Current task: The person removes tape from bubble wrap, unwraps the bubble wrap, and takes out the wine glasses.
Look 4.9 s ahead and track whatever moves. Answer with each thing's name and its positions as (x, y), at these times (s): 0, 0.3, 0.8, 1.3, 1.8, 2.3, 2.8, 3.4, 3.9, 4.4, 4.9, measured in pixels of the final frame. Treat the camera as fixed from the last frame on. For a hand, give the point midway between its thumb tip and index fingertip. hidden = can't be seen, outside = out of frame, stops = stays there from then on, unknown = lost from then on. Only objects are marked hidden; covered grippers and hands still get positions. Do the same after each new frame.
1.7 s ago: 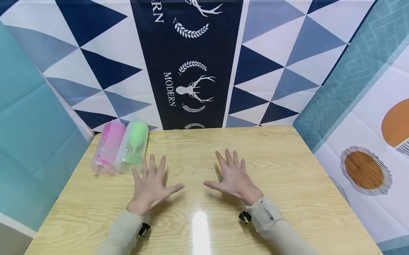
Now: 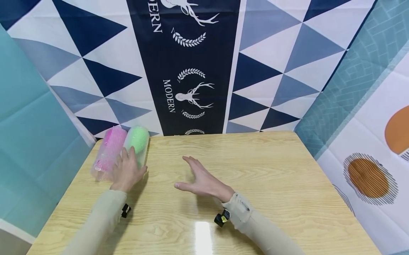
green wine glass: (136, 144) (136, 144) (139, 148) (149, 154) (156, 160) (168, 165) (182, 172) (190, 175) (191, 177) (194, 181) (194, 189)
clear bubble wrap sheet: (135, 149) (135, 149) (137, 154) (146, 160) (153, 167) (164, 171) (177, 178) (185, 183) (186, 185) (189, 191) (188, 200)
left hand: (145, 157) (142, 157) (145, 162) (153, 169) (159, 177) (168, 182) (179, 189) (186, 194) (190, 197) (196, 199) (190, 189)

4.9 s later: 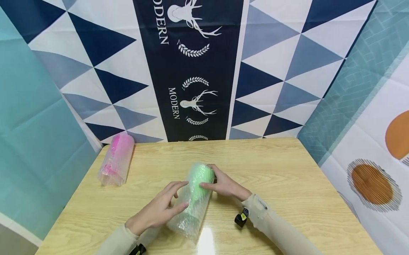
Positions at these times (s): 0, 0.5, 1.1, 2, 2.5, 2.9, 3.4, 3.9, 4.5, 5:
green wine glass: (198, 192) (197, 196) (196, 198) (200, 198) (202, 201) (200, 202) (200, 202) (202, 202) stops
clear bubble wrap sheet: (192, 203) (191, 208) (191, 211) (196, 212) (198, 215) (198, 216) (199, 216) (204, 215) stops
left hand: (194, 192) (192, 184) (199, 187) (209, 197) (211, 198) (205, 193) (195, 186) (199, 187) (205, 187) (212, 189)
right hand: (209, 176) (208, 180) (205, 183) (214, 180) (208, 183) (206, 185) (207, 186) (213, 185) (215, 185) (219, 185)

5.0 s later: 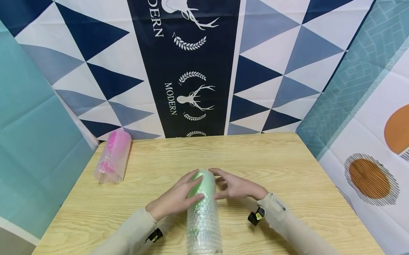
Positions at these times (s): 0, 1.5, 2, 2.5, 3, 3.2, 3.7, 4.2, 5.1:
green wine glass: (202, 198) (206, 200) (205, 200) (204, 200) (205, 200) (207, 200) stops
clear bubble wrap sheet: (204, 212) (212, 213) (213, 212) (214, 213) (217, 212) (219, 213) (221, 213) stops
left hand: (210, 186) (219, 188) (218, 188) (215, 188) (217, 189) (220, 188) (223, 189) stops
right hand: (218, 182) (215, 173) (218, 174) (220, 176) (223, 176) (222, 172) (214, 166) (220, 169) (222, 169)

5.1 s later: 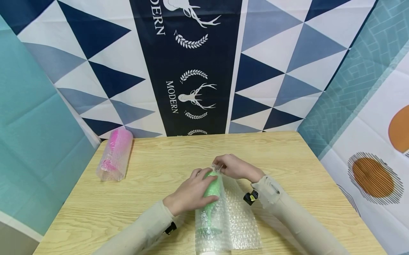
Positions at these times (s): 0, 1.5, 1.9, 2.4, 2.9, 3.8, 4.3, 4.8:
green wine glass: (210, 198) (197, 199) (197, 198) (199, 195) stops
clear bubble wrap sheet: (224, 210) (219, 210) (218, 209) (221, 204) stops
left hand: (225, 187) (204, 187) (206, 185) (209, 182) (208, 182) (210, 182) (205, 182) (203, 182)
right hand: (223, 168) (236, 169) (239, 168) (240, 162) (236, 159) (219, 167) (221, 165) (223, 163)

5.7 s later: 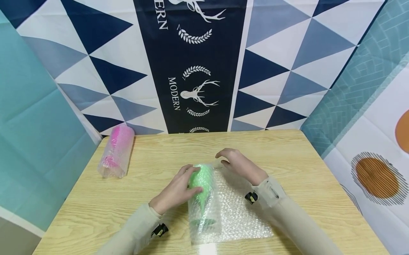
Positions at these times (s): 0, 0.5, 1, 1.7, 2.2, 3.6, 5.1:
left hand: (208, 178) (206, 177) (202, 175) (226, 167) (227, 173) (204, 168) (204, 168)
right hand: (226, 160) (225, 177) (225, 183) (224, 183) (224, 184) (222, 183) (209, 169)

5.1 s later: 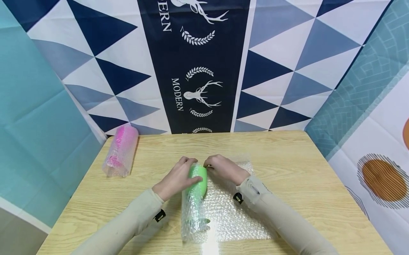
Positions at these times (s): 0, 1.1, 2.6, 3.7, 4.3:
left hand: (206, 169) (202, 170) (200, 178) stops

